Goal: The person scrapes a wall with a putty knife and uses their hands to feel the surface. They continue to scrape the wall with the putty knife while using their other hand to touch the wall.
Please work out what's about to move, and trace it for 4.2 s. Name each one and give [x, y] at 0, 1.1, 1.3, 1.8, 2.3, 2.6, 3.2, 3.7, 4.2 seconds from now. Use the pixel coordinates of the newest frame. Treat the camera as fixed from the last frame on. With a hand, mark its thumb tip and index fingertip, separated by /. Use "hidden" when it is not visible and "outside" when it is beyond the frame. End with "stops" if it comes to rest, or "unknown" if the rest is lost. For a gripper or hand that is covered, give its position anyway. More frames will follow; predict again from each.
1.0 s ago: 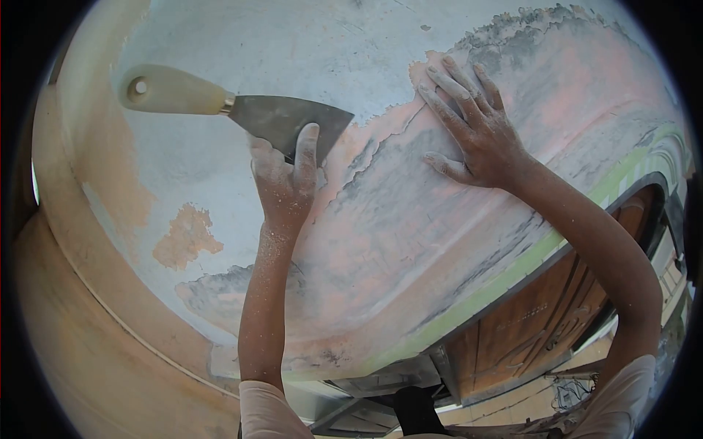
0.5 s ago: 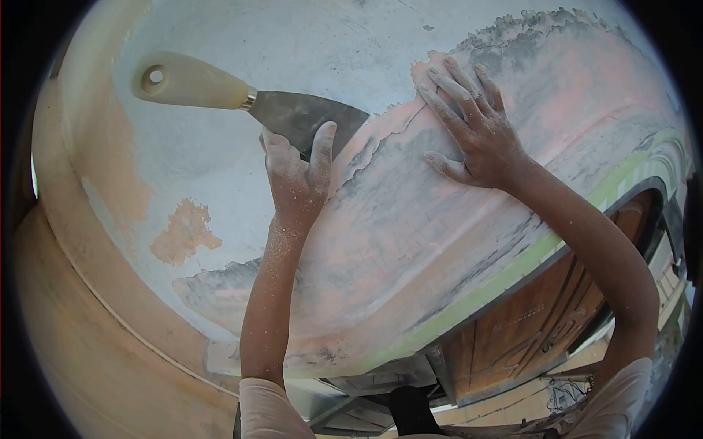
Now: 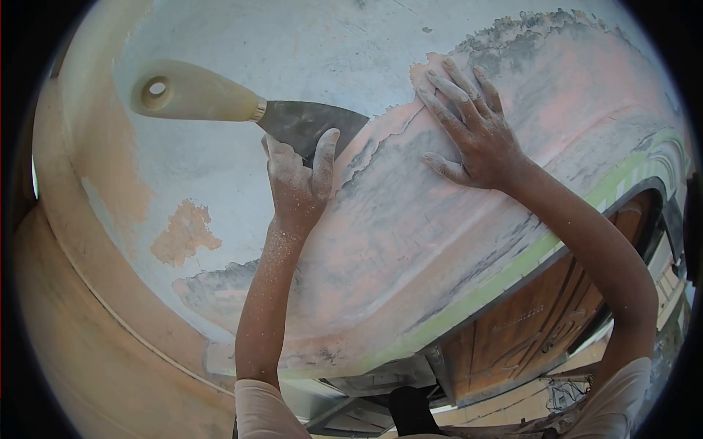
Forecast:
putty knife with cream handle: [267, 113] [241, 110] [239, 113] [234, 109] [273, 114] [252, 108] [266, 81] [319, 110] [330, 257]
left hand: [323, 131]/[295, 112] [328, 137]/[304, 125] [331, 137]/[305, 122] [330, 127]/[303, 115] [340, 133]/[307, 116] [335, 129]/[315, 120] [348, 116]/[318, 99] [359, 165]/[337, 138] [349, 270]/[338, 257]

